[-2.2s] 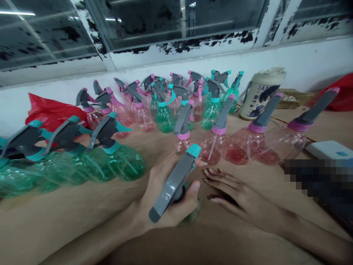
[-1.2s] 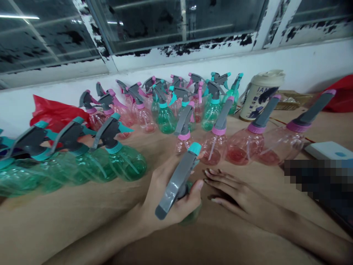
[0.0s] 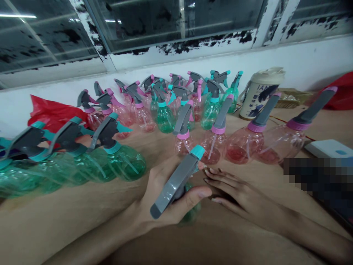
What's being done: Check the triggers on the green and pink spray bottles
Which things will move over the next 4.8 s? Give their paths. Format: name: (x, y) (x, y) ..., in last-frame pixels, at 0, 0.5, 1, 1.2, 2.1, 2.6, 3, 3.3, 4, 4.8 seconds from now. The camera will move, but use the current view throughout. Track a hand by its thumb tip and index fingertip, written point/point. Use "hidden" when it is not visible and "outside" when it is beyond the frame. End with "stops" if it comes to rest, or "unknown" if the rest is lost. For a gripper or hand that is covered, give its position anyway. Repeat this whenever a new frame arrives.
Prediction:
green spray bottle with grey and teal trigger head: (181, 191) (180, 191) (182, 191) (182, 191) (180, 192) (179, 193) (166, 189) (151, 170) (151, 147) (149, 143)
left hand: (211, 191)/(203, 169) (204, 184)/(201, 166) (199, 183)/(200, 164) (199, 182)/(202, 160) unknown
right hand: (218, 202)/(205, 180) (217, 202)/(205, 180) (217, 201)/(205, 180) (218, 201)/(206, 180) (214, 201)/(204, 181) (192, 228)/(194, 176) (167, 226)/(178, 181) (153, 201)/(165, 169) (158, 173)/(163, 152) (177, 155)/(190, 135)

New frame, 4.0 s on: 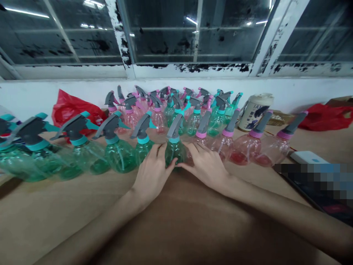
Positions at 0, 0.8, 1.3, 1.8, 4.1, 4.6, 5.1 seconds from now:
pink spray bottle with grey and pink trigger head: (201, 135) (201, 136) (214, 152) (224, 166) hidden (209, 162) (207, 163)
right hand: (180, 162)/(184, 146) (195, 149)/(204, 135) (208, 169)/(216, 151) (219, 190)/(225, 165) (223, 189)/(213, 173) stops

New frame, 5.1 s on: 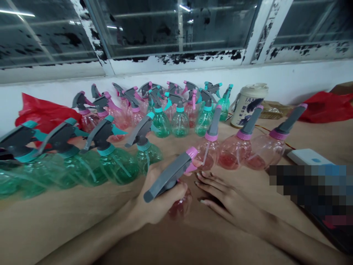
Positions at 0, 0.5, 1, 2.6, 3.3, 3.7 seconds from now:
left hand: (183, 182)/(185, 185) (181, 181)/(181, 183) (182, 179)/(189, 174) (181, 177)/(189, 166) (181, 178)/(189, 158) (180, 179)/(191, 165)

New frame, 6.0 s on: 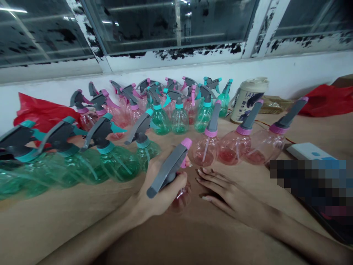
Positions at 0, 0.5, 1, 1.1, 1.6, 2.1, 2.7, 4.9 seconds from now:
pink spray bottle with grey and pink trigger head: (173, 178) (174, 176) (172, 178) (172, 178) (176, 158) (179, 140) stops
pink spray bottle with grey and pink trigger head: (211, 134) (211, 134) (211, 134) (211, 134) (211, 134) (211, 134) (225, 165) hidden
left hand: (182, 170)/(182, 169) (187, 169)/(180, 147) (184, 180)/(170, 151) (181, 182)/(169, 156) (182, 165)/(177, 157) (185, 146)/(178, 134) (181, 181)/(167, 150) unknown
right hand: (207, 201)/(197, 181) (208, 201)/(197, 181) (211, 192)/(202, 180) (218, 181)/(210, 174) (208, 151)/(219, 130) (204, 147)/(215, 136) (217, 187)/(227, 164) (210, 190)/(201, 175)

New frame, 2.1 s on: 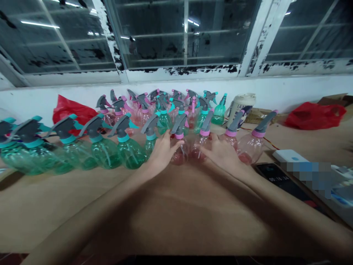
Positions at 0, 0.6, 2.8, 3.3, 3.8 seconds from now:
pink spray bottle with grey and pink trigger head: (204, 134) (211, 156) hidden hidden hidden
left hand: (183, 141)/(178, 133) (177, 163)/(169, 142) unknown
right hand: (198, 144)/(209, 137) (204, 171)/(215, 158) (201, 180)/(195, 168) (202, 183)/(195, 167) (203, 183)/(196, 168)

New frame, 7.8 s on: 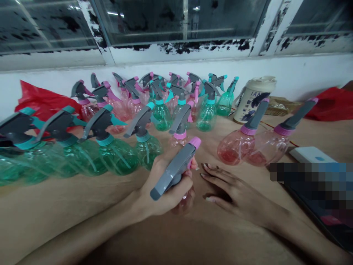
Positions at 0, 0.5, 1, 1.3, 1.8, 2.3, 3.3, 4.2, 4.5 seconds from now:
pink spray bottle with grey and pink trigger head: (176, 179) (178, 177) (179, 178) (179, 178) (178, 179) (195, 165) (217, 147) (213, 131) (213, 131)
left hand: (187, 174)/(197, 169) (192, 173)/(193, 173) (195, 175)/(201, 155) (199, 178)/(201, 156) (199, 173)/(195, 172) unknown
right hand: (211, 199)/(202, 174) (211, 199)/(203, 175) (211, 200)/(203, 175) (211, 200)/(203, 175) (211, 200)/(203, 175) (210, 210)/(202, 174) (215, 167)/(222, 151) (231, 152)/(236, 145) (248, 142)/(260, 125)

